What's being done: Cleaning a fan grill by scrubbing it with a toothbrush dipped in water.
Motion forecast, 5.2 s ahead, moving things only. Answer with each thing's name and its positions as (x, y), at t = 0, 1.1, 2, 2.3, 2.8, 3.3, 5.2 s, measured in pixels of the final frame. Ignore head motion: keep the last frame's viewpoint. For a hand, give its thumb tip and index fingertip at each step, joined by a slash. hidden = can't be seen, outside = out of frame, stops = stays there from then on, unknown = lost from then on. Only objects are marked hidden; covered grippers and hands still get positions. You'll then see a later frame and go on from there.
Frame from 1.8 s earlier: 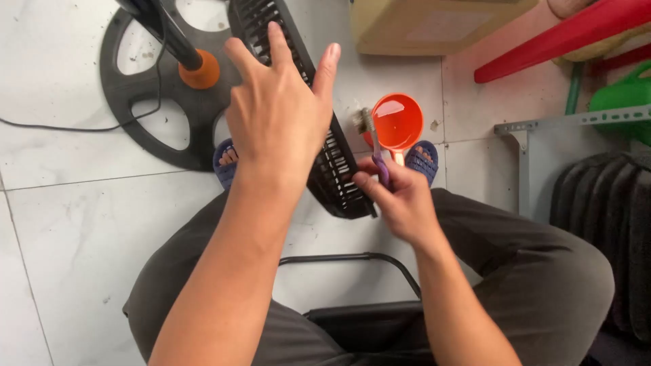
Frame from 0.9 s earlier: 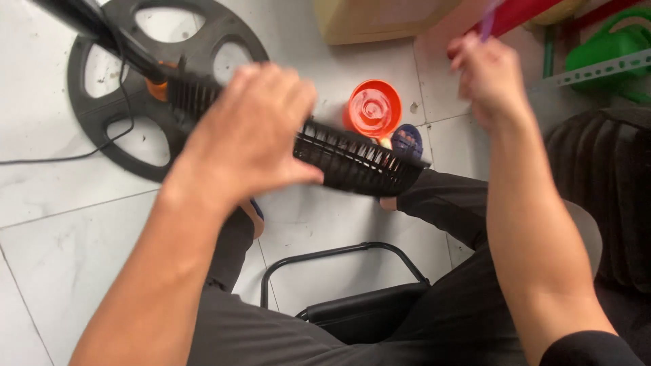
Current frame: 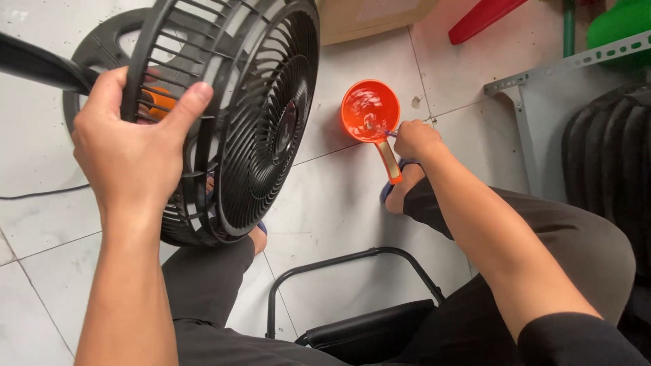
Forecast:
black round fan grill: (236, 117) (216, 106) (210, 100) (213, 92) (212, 96) (208, 95) (257, 129)
purple-handled toothbrush: (390, 132) (328, 119) (286, 90) (295, 111) (281, 108) (265, 91) (346, 5)
left hand: (202, 88)/(160, 84) (169, 66)/(121, 69) (139, 70)/(104, 73) (152, 77)/(112, 75) (155, 74)/(115, 76) (162, 78)/(120, 84) (212, 178)/(172, 172)
right hand: (406, 142)/(405, 144) (345, 134)/(348, 138) (297, 112)/(310, 124) (312, 128)/(323, 138) (293, 138)/(298, 152) (271, 125)/(277, 149) (353, 15)/(358, 25)

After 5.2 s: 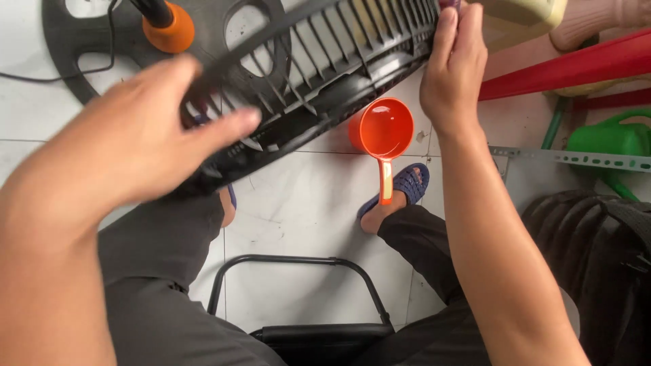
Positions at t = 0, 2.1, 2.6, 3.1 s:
black round fan grill: (310, 86) hidden hidden (248, 75)
purple-handled toothbrush: (449, 4) (368, 130) (334, 117) (331, 116)
right hand: (453, 16)/(445, 30) (381, 149)/(374, 148) (342, 136)/(342, 137) (343, 135)/(347, 147)

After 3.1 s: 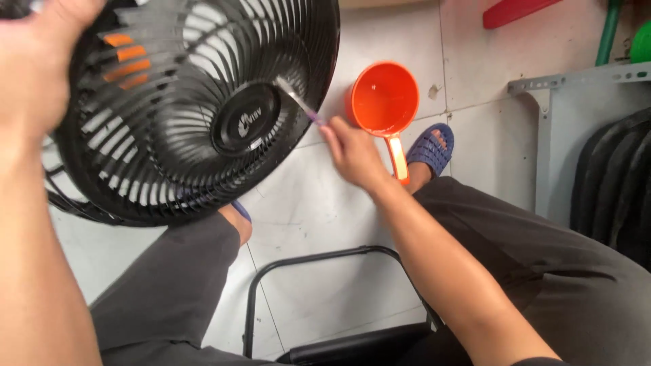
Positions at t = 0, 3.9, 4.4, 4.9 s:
purple-handled toothbrush: (308, 110) (316, 103) (291, 131) (297, 114)
right hand: (327, 127)/(337, 138) (321, 126)/(333, 140) (302, 154)/(301, 166) (299, 145)/(308, 157)

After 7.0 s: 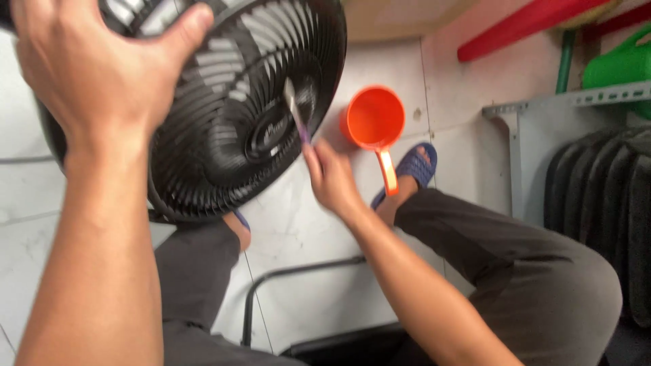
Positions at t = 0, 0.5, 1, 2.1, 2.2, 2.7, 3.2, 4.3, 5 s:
black round fan grill: (214, 102) (215, 105) (224, 111) (230, 109) (231, 108) (228, 107) (225, 105) (239, 95) (222, 97)
purple-handled toothbrush: (299, 122) (303, 113) (311, 118) (306, 112) (301, 129) (309, 114) (375, 141) (376, 161) (300, 131)
left hand: (199, 13)/outside (198, 6)/outside (190, 22)/(140, 27) unknown
right hand: (306, 151)/(320, 167) (309, 138)/(324, 155) (315, 144)/(316, 160) (306, 140)/(320, 161) (306, 150)/(318, 169) (310, 142)/(316, 164) (369, 158)/(361, 175) (392, 169)/(385, 184) (305, 158)/(302, 162)

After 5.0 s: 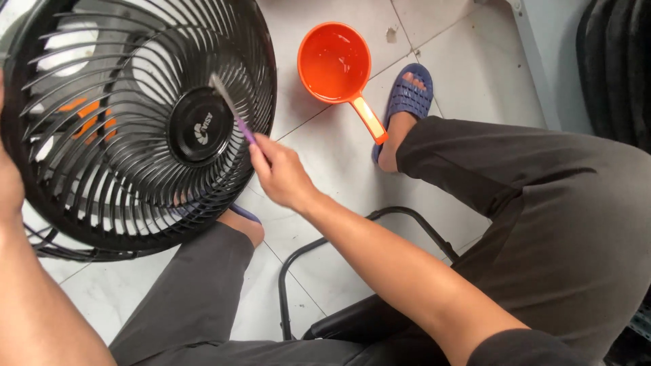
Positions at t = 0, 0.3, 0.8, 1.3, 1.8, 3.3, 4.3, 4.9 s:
black round fan grill: (132, 117) (132, 113) (132, 106) (135, 114) (124, 110) (120, 107) (123, 105) (121, 110)
purple-handled toothbrush: (238, 118) (242, 123) (235, 97) (222, 131) (249, 133) (256, 116) (259, 116) (258, 110)
right hand: (255, 145)/(256, 149) (257, 145)/(257, 150) (248, 134)/(255, 148) (244, 164)/(235, 146) (257, 159)/(249, 151) (271, 143)/(264, 142) (273, 140)/(272, 145) (274, 130)/(273, 139)

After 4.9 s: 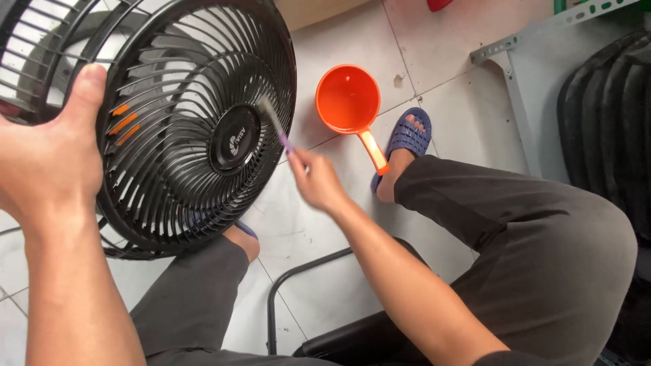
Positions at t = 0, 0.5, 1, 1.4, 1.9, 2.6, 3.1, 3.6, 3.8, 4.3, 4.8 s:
purple-handled toothbrush: (280, 132) (281, 128) (282, 119) (291, 126) (286, 145) (284, 135) (271, 135) (281, 121) (280, 121) (257, 131) (258, 111)
left hand: (93, 66)/(47, 81) (95, 65)/(44, 91) (98, 66)/(51, 79) (90, 66)/(73, 87) (90, 69)/(76, 91) (89, 69)/(104, 104) (89, 64)/(116, 104) (86, 67)/(90, 93) (94, 62)/(53, 92) (105, 60)/(11, 64) (105, 65)/outside
right hand: (292, 152)/(289, 159) (293, 151)/(293, 162) (289, 151)/(286, 157) (295, 150)/(286, 150) (288, 163)/(280, 162) (287, 157)/(287, 170) (277, 154)/(275, 164) (286, 143)/(280, 154) (285, 150)/(279, 138) (262, 155)/(256, 140) (264, 145)/(263, 131)

